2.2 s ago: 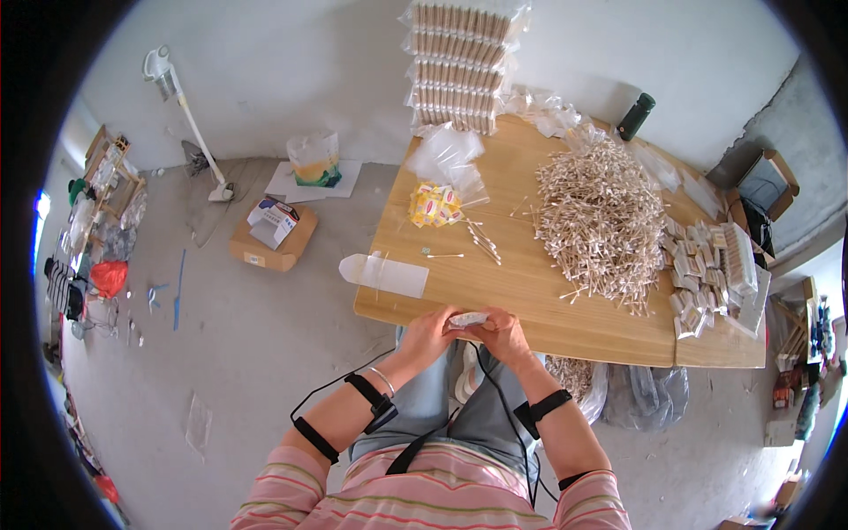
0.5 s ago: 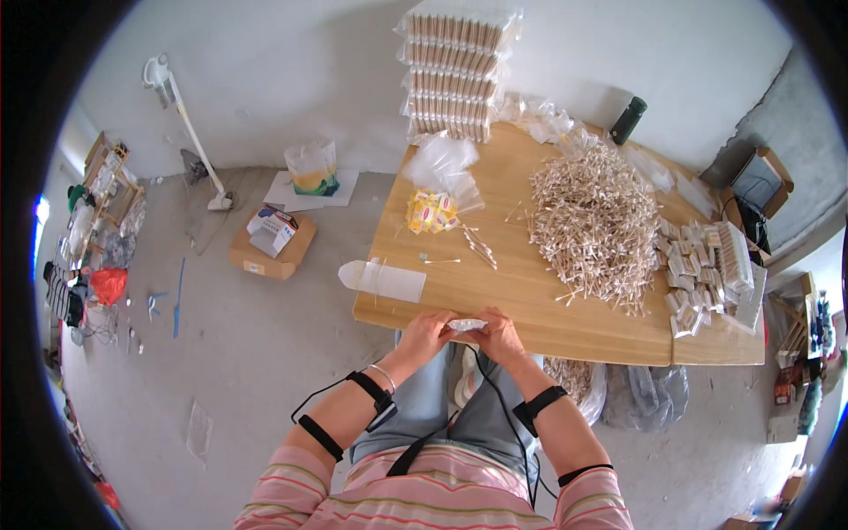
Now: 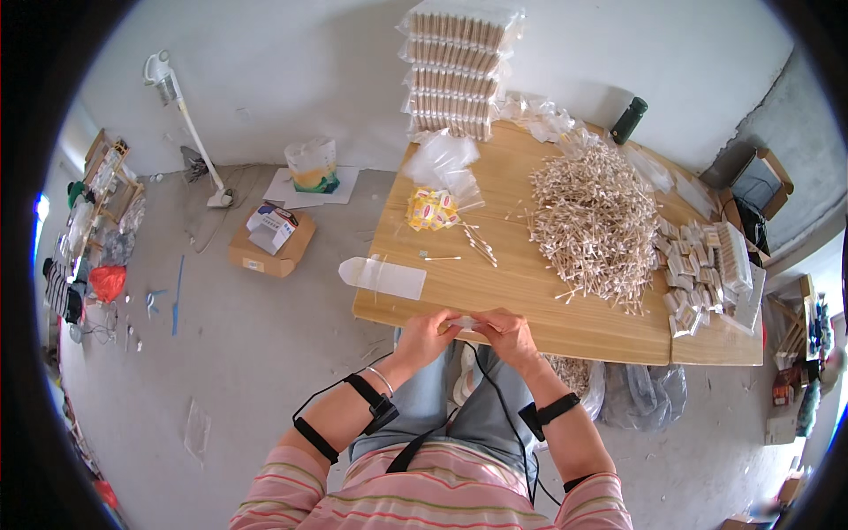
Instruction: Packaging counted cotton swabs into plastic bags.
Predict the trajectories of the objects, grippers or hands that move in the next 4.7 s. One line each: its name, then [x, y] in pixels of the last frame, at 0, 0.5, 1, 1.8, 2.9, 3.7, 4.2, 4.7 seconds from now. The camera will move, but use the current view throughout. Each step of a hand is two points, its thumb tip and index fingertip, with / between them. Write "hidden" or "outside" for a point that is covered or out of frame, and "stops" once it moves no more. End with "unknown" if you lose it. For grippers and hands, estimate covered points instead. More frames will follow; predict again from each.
left hand: [458, 330]/[454, 314] [460, 322]/[459, 314] [460, 318]/[463, 318] [456, 325]/[461, 320] [468, 313]/[464, 314] [461, 317]/[470, 314] [461, 327]/[472, 314] [463, 318]/[460, 310]

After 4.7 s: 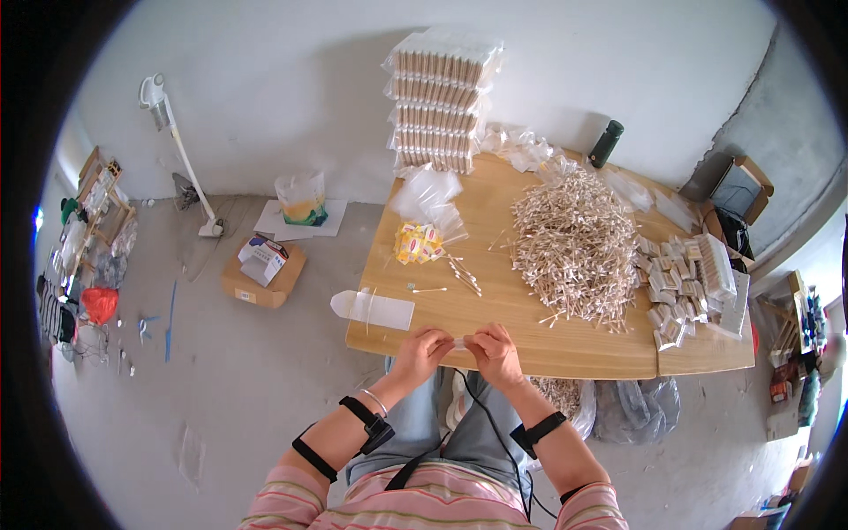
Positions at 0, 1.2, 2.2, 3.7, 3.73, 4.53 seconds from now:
filled cotton swab packet: [458, 344] [451, 383] [445, 392] [473, 404] [473, 404] [485, 411]
left hand: [450, 345]/[448, 339] [443, 368]/[440, 362] [436, 367]/[433, 370] [492, 421]/[498, 399] [493, 421]/[499, 399] [486, 438]/[502, 399]
right hand: [470, 346]/[468, 339] [468, 375]/[467, 369] [456, 379]/[458, 373] [466, 379]/[450, 381] [466, 379]/[450, 381] [475, 379]/[455, 380]

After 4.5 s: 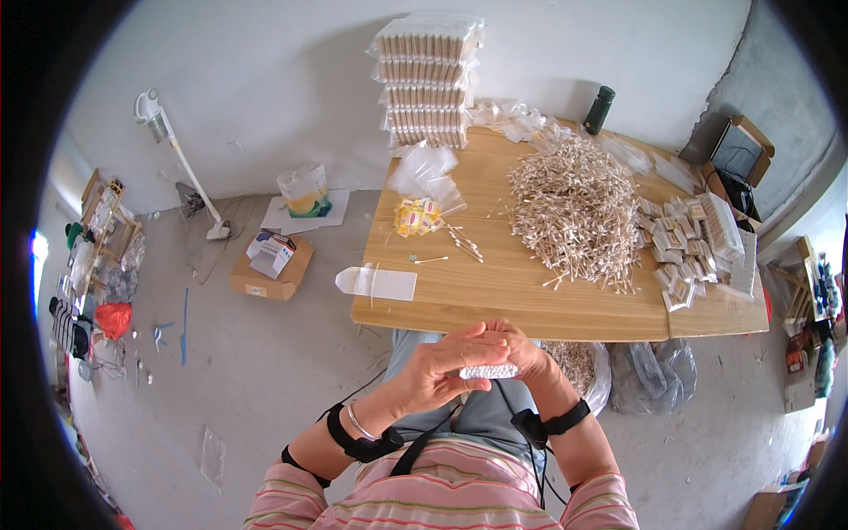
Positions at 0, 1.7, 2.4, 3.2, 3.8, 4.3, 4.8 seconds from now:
filled cotton swab packet: [488, 370] [463, 330] [464, 326] [465, 324] [457, 324] stops
left hand: [488, 396]/[502, 354] [456, 324]/[458, 324] [457, 323]/[454, 322] [460, 315]/[461, 321] [450, 316]/[454, 317] [453, 324]/[455, 315] [445, 330]/[452, 321]
right hand: [476, 338]/[457, 341] [469, 328]/[469, 324] [470, 325]/[467, 319] [470, 319]/[469, 319] [464, 318]/[465, 319] [467, 321]/[471, 319] [477, 325]/[469, 319]

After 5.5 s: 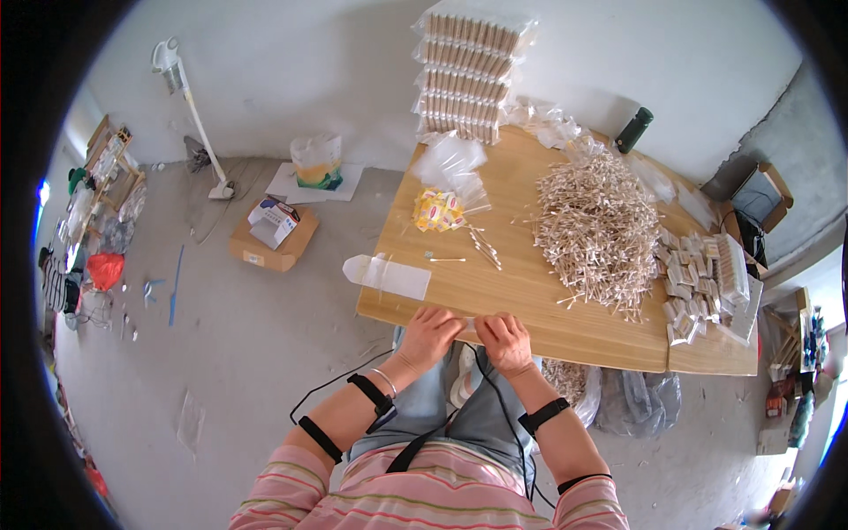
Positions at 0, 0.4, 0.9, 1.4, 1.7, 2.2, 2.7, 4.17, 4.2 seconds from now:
filled cotton swab packet: [469, 326] [470, 327] [469, 327] [470, 323] [470, 331] [495, 357] [485, 365] hidden hidden
left hand: [457, 333]/[465, 320] [466, 323]/[461, 321] [468, 323]/[463, 325] [464, 316]/[464, 318] [459, 316]/[463, 316] [479, 364]/[498, 345] [509, 381]/[513, 359] [440, 328]/[446, 298] [439, 325]/[446, 294]
right hand: [486, 335]/[480, 321] [476, 327]/[481, 320] [475, 322]/[480, 320] [480, 320]/[478, 318] [482, 316]/[482, 317] [498, 320]/[494, 320] [488, 331]/[488, 329] [585, 333]/[592, 329] [585, 332]/[592, 328]

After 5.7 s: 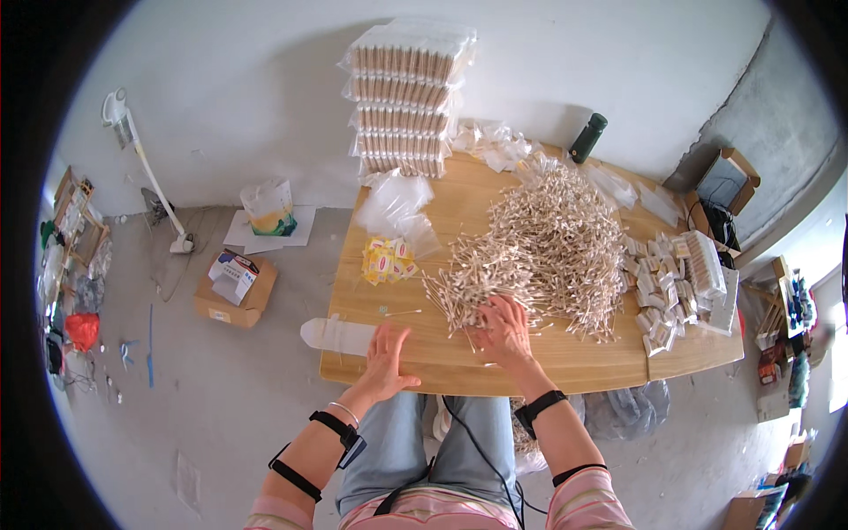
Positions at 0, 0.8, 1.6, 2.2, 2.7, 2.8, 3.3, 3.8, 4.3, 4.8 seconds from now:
empty clear plastic bag: hidden [424, 235] [435, 244] [400, 326] [391, 353] [391, 355] [380, 363] [334, 348] [283, 323] [302, 327]
left hand: [419, 383]/[410, 332] [425, 385]/[424, 318] [422, 383]/[425, 319] [405, 343]/[403, 338] [389, 358]/[386, 359] [386, 357]/[384, 357] [380, 364]/[374, 366] [350, 366]/[353, 362] [294, 333]/[300, 330] [319, 336]/[320, 331]
right hand: [480, 333]/[482, 307] [431, 268]/[430, 251] [442, 265]/[443, 260] [419, 343]/[421, 338] [403, 359]/[405, 350] [401, 365]/[400, 351] [391, 359]/[390, 348] [360, 348]/[360, 345] [311, 324]/[311, 323] [333, 315]/[331, 312]

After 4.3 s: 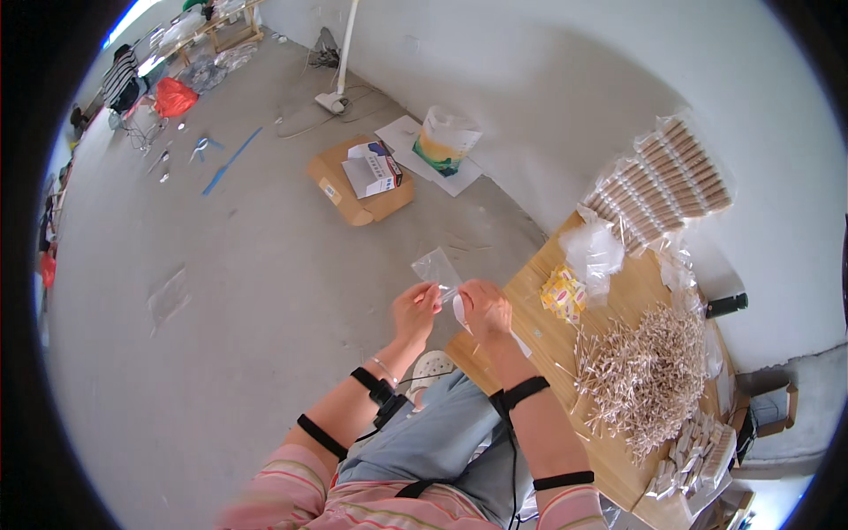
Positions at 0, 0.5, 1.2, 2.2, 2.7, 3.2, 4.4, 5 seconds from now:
empty clear plastic bag: [437, 273] [449, 287] [445, 298] [458, 306] [454, 296] stops
small bunch of cotton swabs: hidden hidden hidden hidden hidden [565, 363] [538, 371] [540, 378]
left hand: [436, 287]/[440, 287] [455, 305]/[455, 300] [460, 317]/[458, 311] [455, 332]/[435, 304] [538, 374]/[557, 357] [558, 363]/[566, 353] [528, 384]/[539, 365] [528, 380]/[534, 372]
right hand: [462, 294]/[463, 293] [481, 299]/[481, 294] [478, 298]/[477, 298] [485, 323]/[490, 308] [552, 402]/[580, 388] [565, 393]/[591, 391] [567, 394]/[590, 391] [577, 436]/[590, 423]

